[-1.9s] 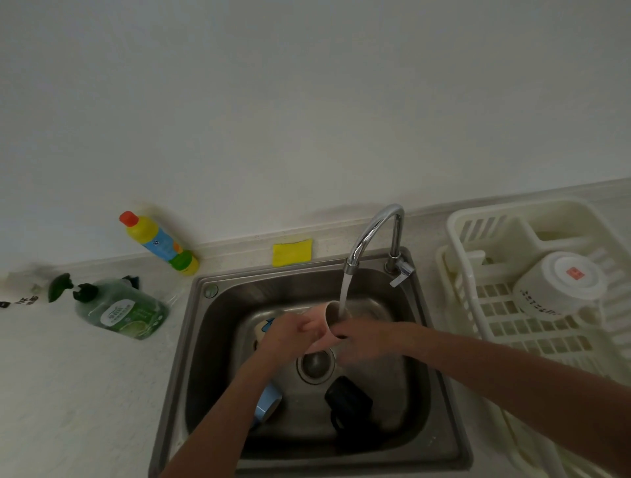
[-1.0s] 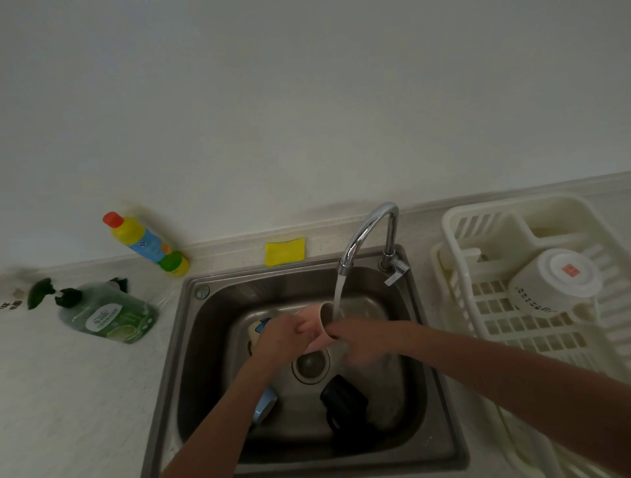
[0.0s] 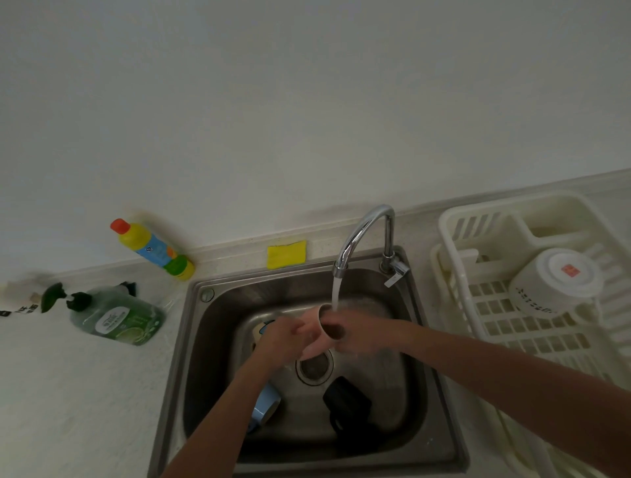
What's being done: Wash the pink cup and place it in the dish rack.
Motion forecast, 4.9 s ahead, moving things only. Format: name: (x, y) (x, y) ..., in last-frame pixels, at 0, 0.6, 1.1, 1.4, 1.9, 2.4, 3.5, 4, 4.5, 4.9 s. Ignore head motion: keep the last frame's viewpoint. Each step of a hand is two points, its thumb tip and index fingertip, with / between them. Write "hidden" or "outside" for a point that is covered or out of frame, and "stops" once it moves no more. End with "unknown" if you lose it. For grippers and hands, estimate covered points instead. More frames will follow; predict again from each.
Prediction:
pink mug: (319, 329) (317, 327) (319, 325) (333, 323) (320, 317) (317, 316) (319, 318) (334, 315) stops
left hand: (314, 330)/(307, 341) (315, 326)/(309, 339) (311, 325)/(310, 337) (317, 323)/(327, 327) (298, 320)/(306, 340) (298, 308)/(304, 316) (313, 315)/(319, 315) (322, 318)/(324, 316) (324, 312)/(325, 317) (323, 300)/(321, 304)
right hand: (336, 342)/(322, 329) (340, 349)/(319, 329) (336, 312)/(326, 301) (351, 307)/(331, 317) (334, 311)/(316, 322) (313, 331)/(327, 293) (324, 307)/(330, 306) (346, 288)/(335, 313) (334, 300)/(336, 300) (334, 292)/(333, 304)

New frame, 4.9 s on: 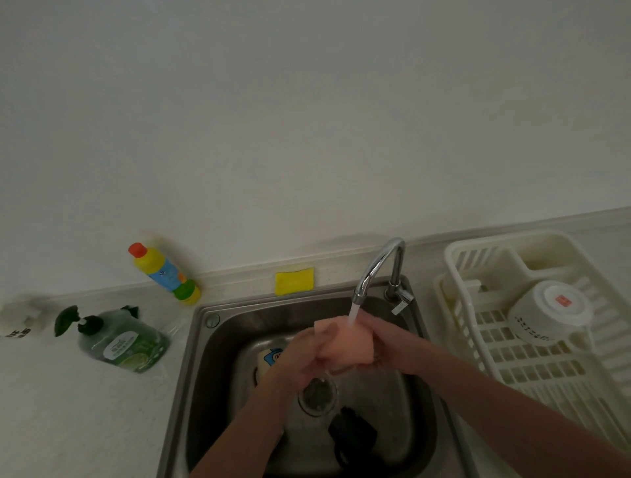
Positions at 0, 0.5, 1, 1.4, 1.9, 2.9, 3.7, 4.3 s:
left hand: (340, 326)/(334, 330) (338, 325)/(337, 329) (338, 340)/(341, 340) (326, 337)/(339, 340) (337, 326)/(336, 332) (341, 342)/(343, 339) (336, 330)/(339, 334) (338, 332)/(341, 335)
right hand: (350, 318)/(345, 330) (343, 326)/(347, 319) (351, 327)/(348, 330) (348, 321)/(345, 327) (350, 317)/(345, 325) (355, 314)/(345, 337) (351, 328)/(349, 330) (345, 332)/(347, 324)

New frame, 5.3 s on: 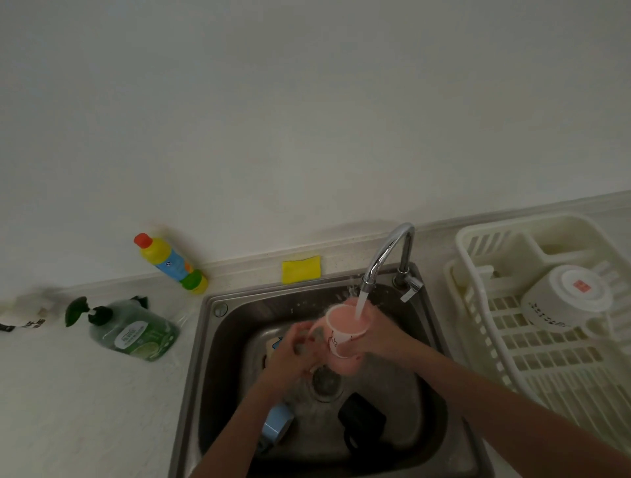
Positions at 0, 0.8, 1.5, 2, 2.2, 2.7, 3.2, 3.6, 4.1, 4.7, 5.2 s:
pink mug: (346, 337) (367, 318) (355, 309) (357, 341) (346, 326) (372, 324) (348, 331) (367, 316) (346, 335) (381, 323) (351, 318)
left hand: (327, 346)/(317, 329) (354, 335)/(354, 340) (344, 327)/(343, 326) (341, 355)/(334, 338) (332, 341)/(328, 315) (359, 337)/(355, 316) (336, 344)/(335, 346) (357, 333)/(354, 335) (333, 349)/(336, 348) (368, 336)/(363, 340) (332, 333)/(329, 337)
right hand: (338, 355)/(342, 308) (370, 348)/(370, 297) (358, 335)/(357, 292) (359, 366)/(357, 320) (350, 351)/(349, 309) (373, 349)/(372, 301) (354, 357)/(349, 312) (374, 346)/(367, 298) (345, 357)/(344, 316) (384, 352)/(380, 304) (355, 341)/(353, 304)

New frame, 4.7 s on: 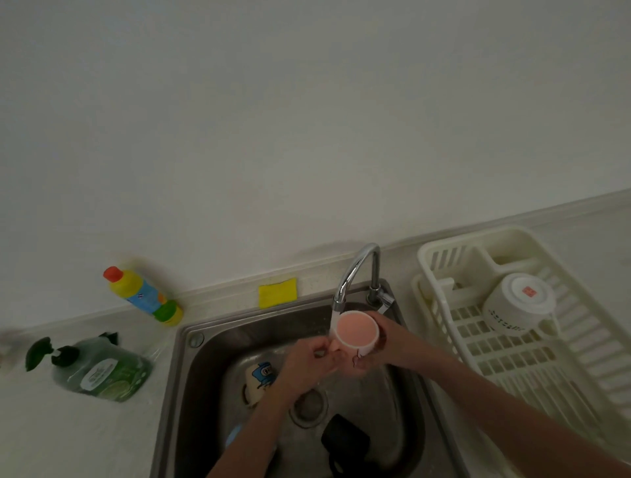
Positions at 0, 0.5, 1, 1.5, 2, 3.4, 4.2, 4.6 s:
pink mug: (355, 340) (327, 338) (342, 337) (326, 347) (341, 337) (336, 346) (341, 336) (350, 343)
left hand: (344, 354)/(339, 358) (309, 354)/(307, 358) (331, 355)/(330, 350) (314, 368)/(312, 368) (330, 355)/(329, 356) (327, 355)/(326, 364) (333, 350)/(333, 357) (339, 355)/(338, 363)
right hand: (360, 369)/(353, 321) (332, 360)/(328, 324) (348, 360)/(341, 316) (335, 370)/(325, 330) (350, 359)/(338, 319) (368, 331)/(369, 301) (355, 356)/(349, 319) (349, 369)/(354, 323)

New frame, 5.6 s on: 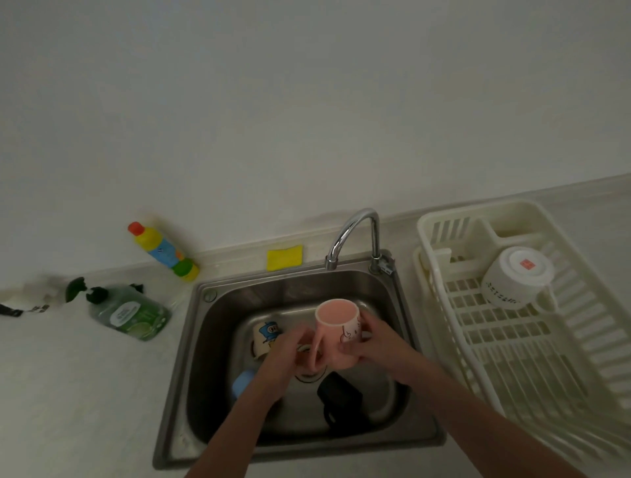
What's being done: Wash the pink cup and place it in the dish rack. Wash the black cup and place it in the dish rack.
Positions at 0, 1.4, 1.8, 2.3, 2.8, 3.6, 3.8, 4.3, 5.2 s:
pink mug: (336, 334) (578, 318) (565, 319) (546, 321) (554, 317) (556, 319) (558, 319) (560, 321) (568, 368)
left hand: (314, 330)/(325, 341) (572, 338)/(555, 279) (593, 354)/(536, 297) (585, 355)/(540, 300) (575, 346)/(554, 298) (550, 341)/(539, 299) (545, 342)/(544, 295) (533, 318)/(509, 292) (298, 415)/(292, 397)
right hand: (339, 351)/(343, 313) (583, 351)/(579, 291) (595, 348)/(569, 298) (563, 334)/(538, 290) (558, 311)/(545, 284) (587, 310)/(578, 275) (580, 317)/(566, 281) (553, 304)/(546, 289) (366, 395)/(385, 378)

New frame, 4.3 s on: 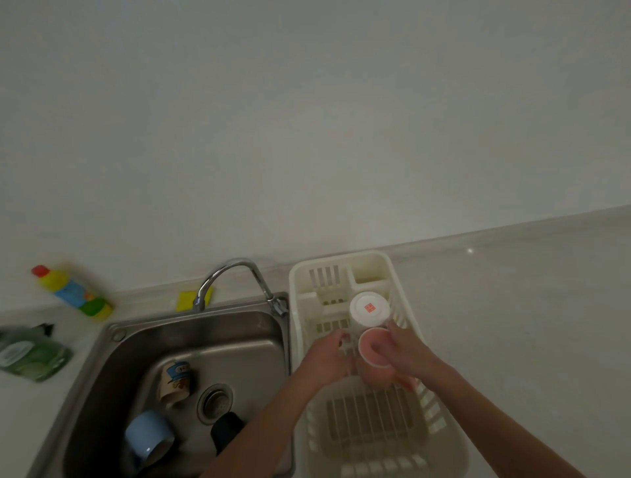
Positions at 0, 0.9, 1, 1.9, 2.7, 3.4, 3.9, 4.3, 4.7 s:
pink mug: (379, 358) (345, 397) (345, 397) hidden hidden hidden hidden hidden hidden
yellow sponge: (192, 300) (192, 300) (192, 300) (192, 300) (192, 300) (165, 322) (108, 336) (31, 365) outside
left hand: (356, 355)/(348, 332) (132, 451)/(137, 434) (110, 455)/(116, 446) (121, 396)/(126, 391) (167, 356)/(167, 351) (158, 322)/(172, 327) (112, 339)/(119, 336) (41, 366)/(51, 361) outside
right hand: (373, 343)/(379, 330) (182, 427)/(215, 411) (158, 439)/(191, 423) (168, 368)/(179, 361) (197, 320)/(200, 295) (173, 327)/(173, 324) (105, 348)/(120, 340) (25, 366)/(44, 367) outside

